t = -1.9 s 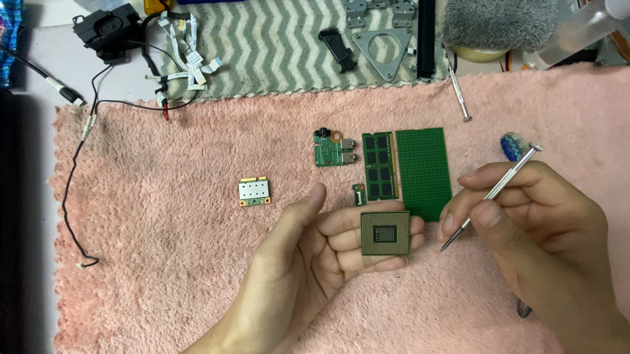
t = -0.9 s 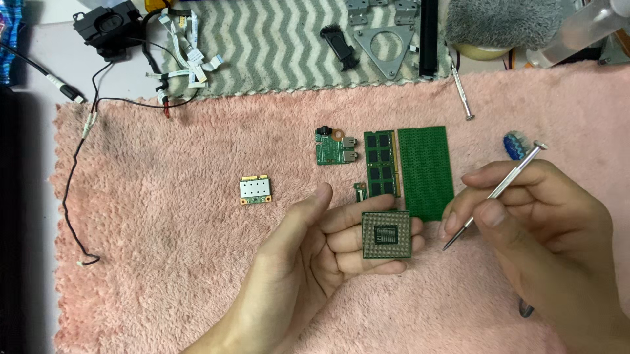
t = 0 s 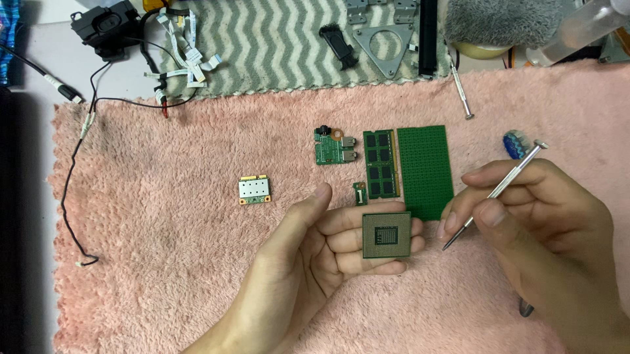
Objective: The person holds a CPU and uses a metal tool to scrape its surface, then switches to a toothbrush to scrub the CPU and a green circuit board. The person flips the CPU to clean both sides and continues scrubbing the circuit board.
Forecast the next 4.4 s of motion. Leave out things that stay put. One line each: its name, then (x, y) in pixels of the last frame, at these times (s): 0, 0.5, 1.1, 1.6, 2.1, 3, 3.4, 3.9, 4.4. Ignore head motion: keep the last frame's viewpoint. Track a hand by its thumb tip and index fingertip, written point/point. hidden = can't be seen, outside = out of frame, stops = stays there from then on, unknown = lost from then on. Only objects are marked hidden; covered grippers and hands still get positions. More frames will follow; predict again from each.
square CPU chip: (386, 235) (386, 236) (386, 236) (386, 232) (378, 223) (364, 201) (362, 204) (383, 242) (401, 269)
thin metal precision screwdriver: (493, 196) (493, 196) (491, 196) (491, 194) (509, 166) (534, 127) stops
blue and grey toothbrush: (515, 145) (515, 145) (515, 145) (515, 145) (515, 145) (571, 238) (591, 233) outside (542, 272)
left hand: (324, 189)/(406, 210) (325, 189)/(396, 192) (324, 189)/(406, 207) (344, 199)/(406, 201) (389, 251)/(388, 198) (365, 216)/(362, 170) (384, 241)/(365, 174) (414, 289)/(385, 215) (426, 316)/(417, 246)
right hand: (482, 207)/(466, 183) (481, 207)/(466, 184) (479, 208)/(464, 185) (481, 207)/(464, 184) (501, 176)/(483, 152) (575, 236)/(536, 223) (581, 242)/(563, 223) (574, 212)/outside (442, 268)/(428, 250)

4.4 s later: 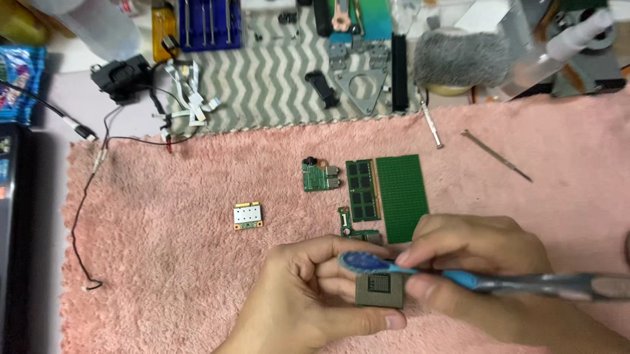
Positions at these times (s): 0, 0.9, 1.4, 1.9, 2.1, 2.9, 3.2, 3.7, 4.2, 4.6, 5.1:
square CPU chip: (379, 285) (379, 283) (378, 284) (378, 282) (380, 283) (376, 279) (376, 280) (373, 275) stops
blue and grey toothbrush: (492, 283) (508, 268) (473, 274) (484, 272) (467, 270) (467, 269) (472, 268) (479, 262) (486, 258) (490, 257) (491, 256)
left hand: (400, 328)/(394, 264) (397, 326)/(388, 265) (395, 324)/(386, 266) (396, 324)/(387, 265) (395, 323)/(388, 262) (395, 318)/(384, 262) (393, 319)/(382, 262) (391, 316)/(379, 261) (391, 313)/(379, 256) stops
right hand: (414, 283)/(402, 267) (442, 270)/(433, 269) (412, 282)/(404, 272) (422, 279)/(411, 266) (401, 273)/(395, 260) (404, 269)/(403, 259) (405, 267)/(404, 260) (413, 262)/(413, 255) (417, 262)/(420, 254) (423, 260)/(424, 254) (427, 257)/(429, 251)

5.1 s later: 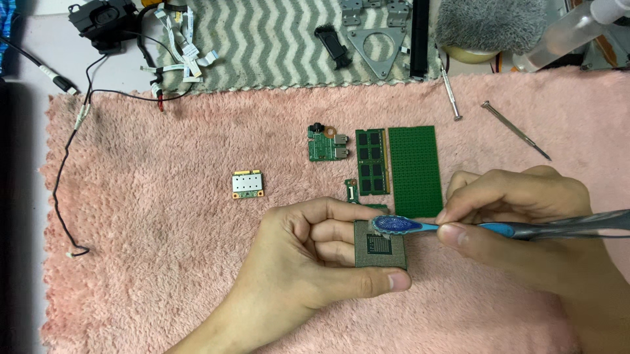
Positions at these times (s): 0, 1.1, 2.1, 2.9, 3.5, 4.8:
blue and grey toothbrush: (518, 231) (511, 237) (517, 243) (571, 203) (573, 195) (499, 243)
right hand: (441, 231)/(444, 226) (437, 246)/(437, 235) (452, 255)/(444, 243) (498, 223)/(496, 210) (499, 184)/(488, 180) (419, 247)/(414, 240)

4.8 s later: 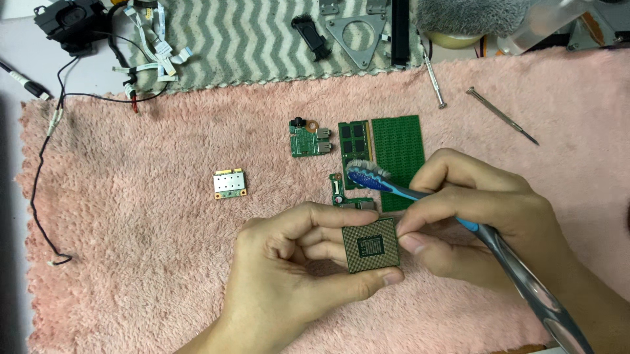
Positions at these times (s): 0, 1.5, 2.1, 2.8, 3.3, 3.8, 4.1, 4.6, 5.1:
square CPU chip: (371, 246) (366, 243) (367, 244) (367, 249) (364, 248) (354, 237) (353, 238) (355, 234) (359, 231)
blue and grey toothbrush: (482, 231) (555, 182) (530, 214) (495, 237) (524, 240) (495, 225) (515, 226) (481, 228) (484, 240)
left hand: (391, 287)/(374, 222) (387, 282)/(368, 218) (388, 282)/(369, 220) (387, 286)/(370, 225) (386, 286)/(371, 228) (375, 279)/(365, 214) (372, 281)/(362, 212) (374, 275)/(364, 211) (381, 277)/(368, 207)
right hand: (404, 239)/(398, 232) (487, 168)/(479, 178) (484, 190)/(493, 154) (418, 234)/(414, 227) (446, 244)/(446, 236) (423, 226)/(421, 219) (436, 227)/(439, 224) (406, 237)/(416, 230) (396, 250)/(398, 244)

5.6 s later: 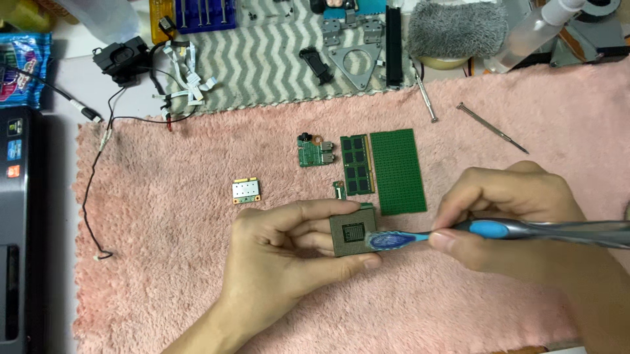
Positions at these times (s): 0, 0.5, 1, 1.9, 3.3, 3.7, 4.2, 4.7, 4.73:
square CPU chip: (353, 232) (346, 229) (349, 236) (364, 229) (355, 205) (359, 206) (368, 204) stops
blue and grey toothbrush: (509, 230) (492, 233) (489, 235) (483, 238) (516, 196) (519, 190) (533, 193) stops
left hand: (371, 270)/(358, 210) (366, 269)/(352, 205) (366, 285)/(358, 211) (385, 268)/(370, 201) (346, 218)/(357, 180) (342, 215)/(360, 183) (336, 210)/(369, 179) stops
right hand: (430, 238)/(440, 234) (413, 240)/(423, 236) (414, 243)/(419, 237) (395, 247)/(411, 246) (452, 190)/(453, 190) (454, 174)/(441, 158) (469, 175)/(453, 154) (463, 177)/(449, 155) (463, 177)/(449, 155)

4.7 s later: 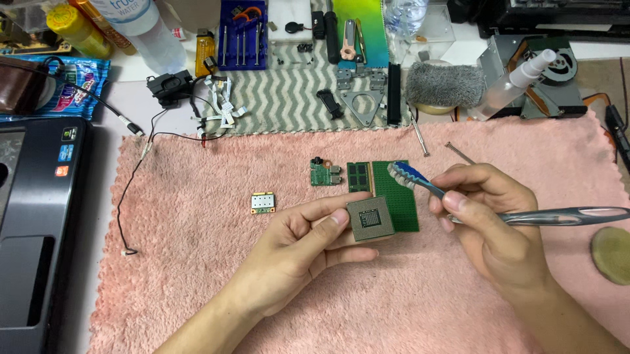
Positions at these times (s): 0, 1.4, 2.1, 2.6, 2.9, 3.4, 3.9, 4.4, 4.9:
square CPU chip: (370, 218) (368, 208) (382, 268) (393, 296) (392, 287) (391, 299) (389, 296) (386, 293) (385, 291)
blue and grey toothbrush: (502, 217) (496, 245) (470, 345) (503, 346) (501, 348) (514, 350) (501, 345) outside (496, 337)
left hand: (344, 217)/(372, 197) (345, 225)/(360, 190) (375, 304)/(379, 239) (385, 325)/(385, 258) (385, 314)/(382, 251) (384, 328)/(381, 261) (379, 326)/(381, 260) (377, 323)/(378, 256) (375, 320)/(354, 229)
right hand: (450, 201)/(439, 183) (422, 221)/(414, 209) (413, 321)/(394, 293) (433, 304)/(425, 289) (433, 303)/(444, 313) (436, 310)/(447, 322) (434, 298)/(443, 310) (429, 301)/(442, 320) (426, 295)/(443, 310)

